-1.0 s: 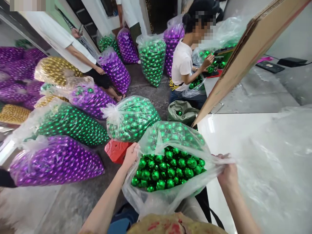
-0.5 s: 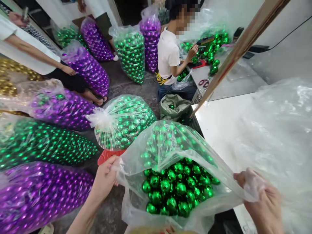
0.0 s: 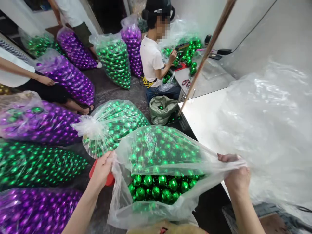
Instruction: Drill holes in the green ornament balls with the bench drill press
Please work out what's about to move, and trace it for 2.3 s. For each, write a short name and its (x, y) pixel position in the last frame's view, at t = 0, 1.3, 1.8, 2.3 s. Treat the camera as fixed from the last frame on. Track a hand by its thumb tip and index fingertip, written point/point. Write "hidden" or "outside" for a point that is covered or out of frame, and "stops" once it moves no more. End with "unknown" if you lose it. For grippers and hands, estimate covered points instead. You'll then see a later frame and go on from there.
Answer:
clear plastic bag of green ornament balls: (163, 177) (183, 156) (191, 163) (193, 161)
left hand: (117, 155)/(117, 157) (179, 152)/(179, 152) (187, 154)/(189, 160) (192, 144)/(197, 138)

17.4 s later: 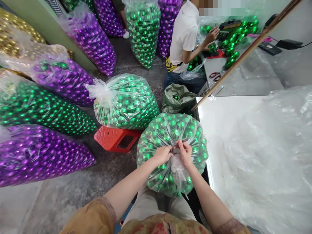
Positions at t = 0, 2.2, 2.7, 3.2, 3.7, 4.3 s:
clear plastic bag of green ornament balls: (172, 155) hidden (170, 151) (170, 148) (168, 145) (168, 144)
brown tie string: (176, 151) hidden (178, 145) (176, 149) (173, 144) (173, 145)

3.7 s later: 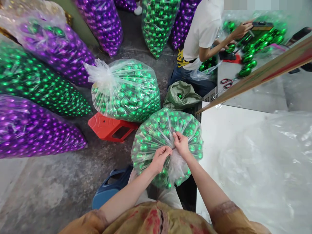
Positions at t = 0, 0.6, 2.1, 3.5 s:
left hand: (171, 147)/(169, 154) (166, 150)/(165, 159) (172, 142)/(169, 146) (168, 149)/(169, 147)
right hand: (173, 133)/(175, 139) (182, 130)/(179, 135) (172, 149)/(170, 148) (172, 149)/(169, 150)

